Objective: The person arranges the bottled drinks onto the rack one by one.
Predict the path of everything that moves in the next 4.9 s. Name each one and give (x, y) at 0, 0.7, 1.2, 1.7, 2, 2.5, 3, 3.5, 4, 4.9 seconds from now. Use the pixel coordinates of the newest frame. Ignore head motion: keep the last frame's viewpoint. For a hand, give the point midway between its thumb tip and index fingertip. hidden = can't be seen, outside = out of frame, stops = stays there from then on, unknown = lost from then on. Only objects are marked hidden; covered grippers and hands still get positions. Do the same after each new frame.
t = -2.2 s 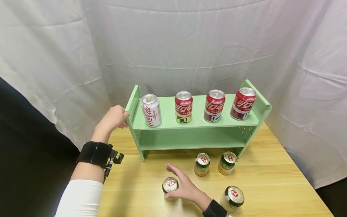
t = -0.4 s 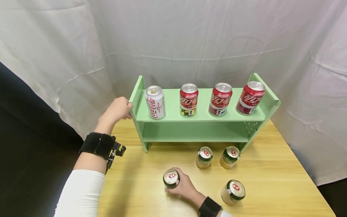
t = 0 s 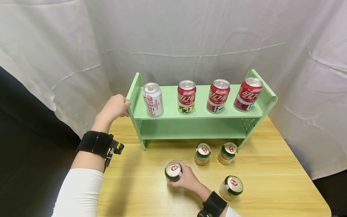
green and gold drink can: (173, 172) (187, 155) (211, 143) (226, 133) (229, 132) (231, 129) (231, 127) stops
right hand: (171, 172) (185, 153) (209, 141) (224, 132) (228, 130) (232, 126) (236, 120) (235, 122) (238, 122) (243, 148)

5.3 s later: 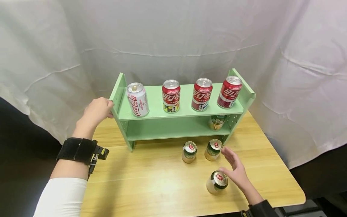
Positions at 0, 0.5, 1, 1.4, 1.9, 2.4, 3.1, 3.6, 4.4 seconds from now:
green and gold drink can: (217, 182) (217, 182) (217, 182) (217, 181) (216, 181) (217, 182) (218, 173) (218, 160) (209, 134)
right hand: (224, 158) (218, 170) (217, 175) (217, 178) (214, 180) (214, 181) (215, 172) (216, 159) (207, 134)

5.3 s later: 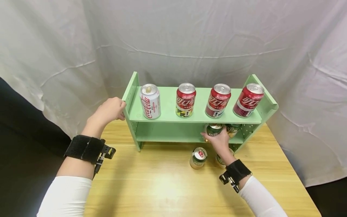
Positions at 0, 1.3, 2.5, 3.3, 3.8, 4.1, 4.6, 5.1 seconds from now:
right hand: (211, 128) (209, 123) (216, 134) (230, 143) (227, 149) (225, 151) (225, 154) (225, 156)

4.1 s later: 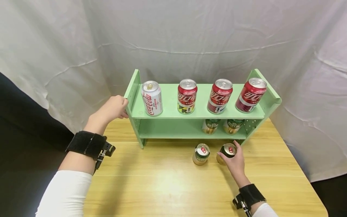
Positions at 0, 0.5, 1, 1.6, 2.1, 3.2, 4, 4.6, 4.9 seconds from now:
green and gold drink can: (226, 154) (226, 154) (227, 155) (232, 154) (234, 150) (200, 142) (188, 134) (185, 129) (184, 128)
right hand: (228, 147) (228, 151) (228, 152) (233, 152) (233, 147) (199, 140) (187, 132) (184, 125) (184, 121)

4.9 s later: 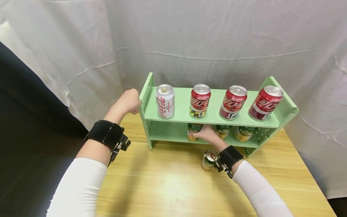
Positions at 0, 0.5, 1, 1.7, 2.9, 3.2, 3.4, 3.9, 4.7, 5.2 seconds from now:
green and gold drink can: (210, 160) (210, 160) (210, 160) (210, 160) (210, 159) (210, 157) (210, 155) (205, 153) (171, 145) (164, 139)
right hand: (195, 125) (199, 129) (212, 145) (210, 154) (209, 158) (209, 157) (209, 155) (203, 152) (169, 145) (163, 140)

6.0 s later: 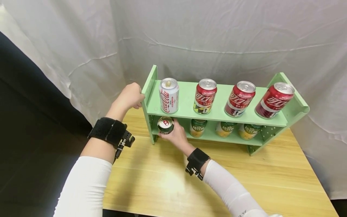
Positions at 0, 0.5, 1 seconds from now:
right hand: (165, 127) (163, 122) (164, 119)

